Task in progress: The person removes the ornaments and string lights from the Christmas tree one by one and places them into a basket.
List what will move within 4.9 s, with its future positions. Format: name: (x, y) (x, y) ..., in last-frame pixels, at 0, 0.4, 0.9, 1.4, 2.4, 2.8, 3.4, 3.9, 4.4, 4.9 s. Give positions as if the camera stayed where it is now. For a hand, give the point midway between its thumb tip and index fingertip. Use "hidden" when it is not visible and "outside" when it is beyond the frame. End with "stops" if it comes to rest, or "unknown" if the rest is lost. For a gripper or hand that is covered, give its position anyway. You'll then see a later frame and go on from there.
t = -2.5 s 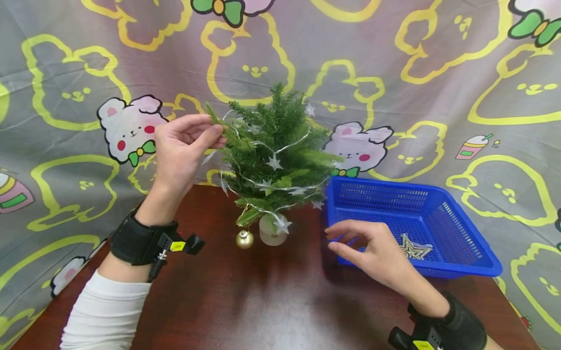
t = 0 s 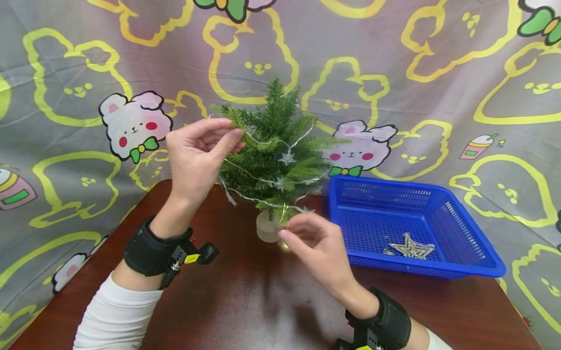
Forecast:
gold ball ornament: (286, 243) (289, 243) (291, 242) (289, 243) (291, 245) (294, 245) (307, 244) (321, 244) (338, 241) (357, 235)
right hand: (283, 232) (288, 231) (288, 229) (285, 229) (287, 230) (290, 232) (303, 230) (318, 229) (337, 225) (355, 220)

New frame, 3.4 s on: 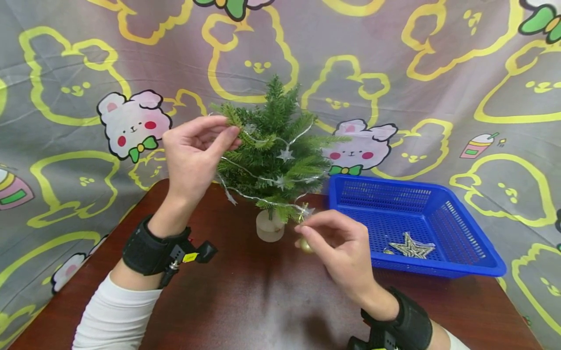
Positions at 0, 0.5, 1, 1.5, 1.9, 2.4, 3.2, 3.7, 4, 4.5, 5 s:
gold ball ornament: (307, 244) (322, 244) (339, 240) (358, 235) (373, 229) (390, 225) (397, 248) (385, 251) stops
left hand: (235, 125) (233, 126) (232, 126) (232, 125) (229, 125) (224, 124) (211, 121) (205, 116) stops
right hand: (303, 229) (318, 228) (337, 225) (355, 219) (370, 216) (385, 214) (392, 241) (395, 249) stops

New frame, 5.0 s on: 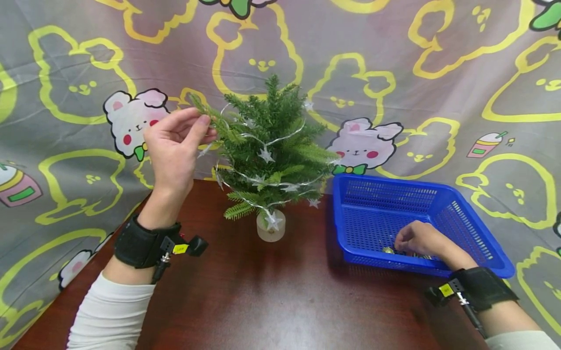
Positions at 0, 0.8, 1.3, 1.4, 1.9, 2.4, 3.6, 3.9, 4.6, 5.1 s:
left hand: (207, 115) (207, 115) (207, 114) (208, 114) (207, 115) (207, 114) (209, 116) (209, 116) (212, 118) (219, 124)
right hand: (398, 249) (349, 210) (323, 202) (320, 200) (315, 196) (318, 196) (322, 196) (323, 202) (321, 204) (323, 198)

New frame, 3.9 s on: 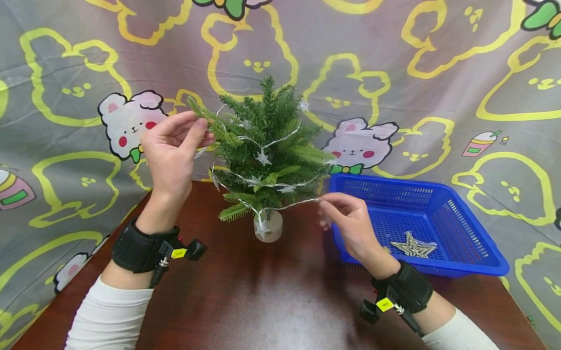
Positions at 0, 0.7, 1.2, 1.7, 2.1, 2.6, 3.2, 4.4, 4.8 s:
left hand: (204, 118) (207, 120) (215, 125) (220, 127) (225, 129) (229, 132) (236, 130) (193, 127) (196, 127)
right hand: (319, 202) (317, 204) (319, 198) (314, 196) (293, 210) (287, 216) (291, 214) (289, 208) (294, 203)

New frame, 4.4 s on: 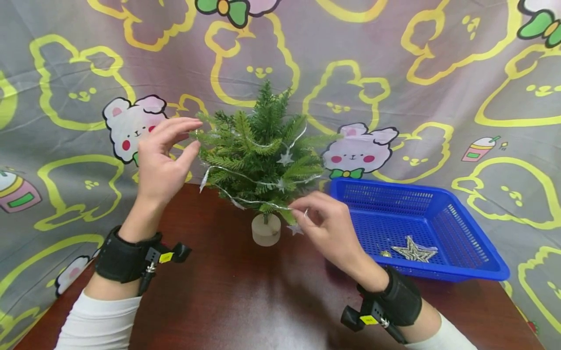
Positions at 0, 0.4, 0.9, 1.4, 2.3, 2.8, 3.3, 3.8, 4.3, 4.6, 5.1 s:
left hand: (197, 131) (200, 130) (208, 140) (217, 145) (233, 153) (240, 158) (245, 159) (249, 160) (258, 162) (258, 159) (220, 137)
right hand: (291, 210) (296, 205) (308, 199) (320, 201) (325, 200) (314, 199) (294, 211) (296, 214) (274, 232) (272, 238) (273, 234)

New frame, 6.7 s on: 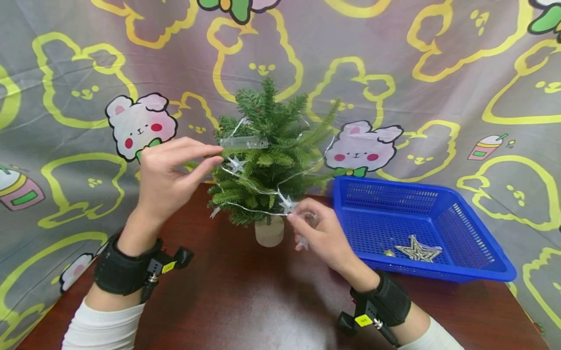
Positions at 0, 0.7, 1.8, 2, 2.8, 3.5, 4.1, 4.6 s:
left hand: (222, 153) (237, 161) (257, 168) (260, 169) (208, 125) (217, 133) (221, 134) (224, 140)
right hand: (289, 220) (287, 220) (287, 237) (285, 237) (277, 230) (277, 237) (286, 226) (294, 221)

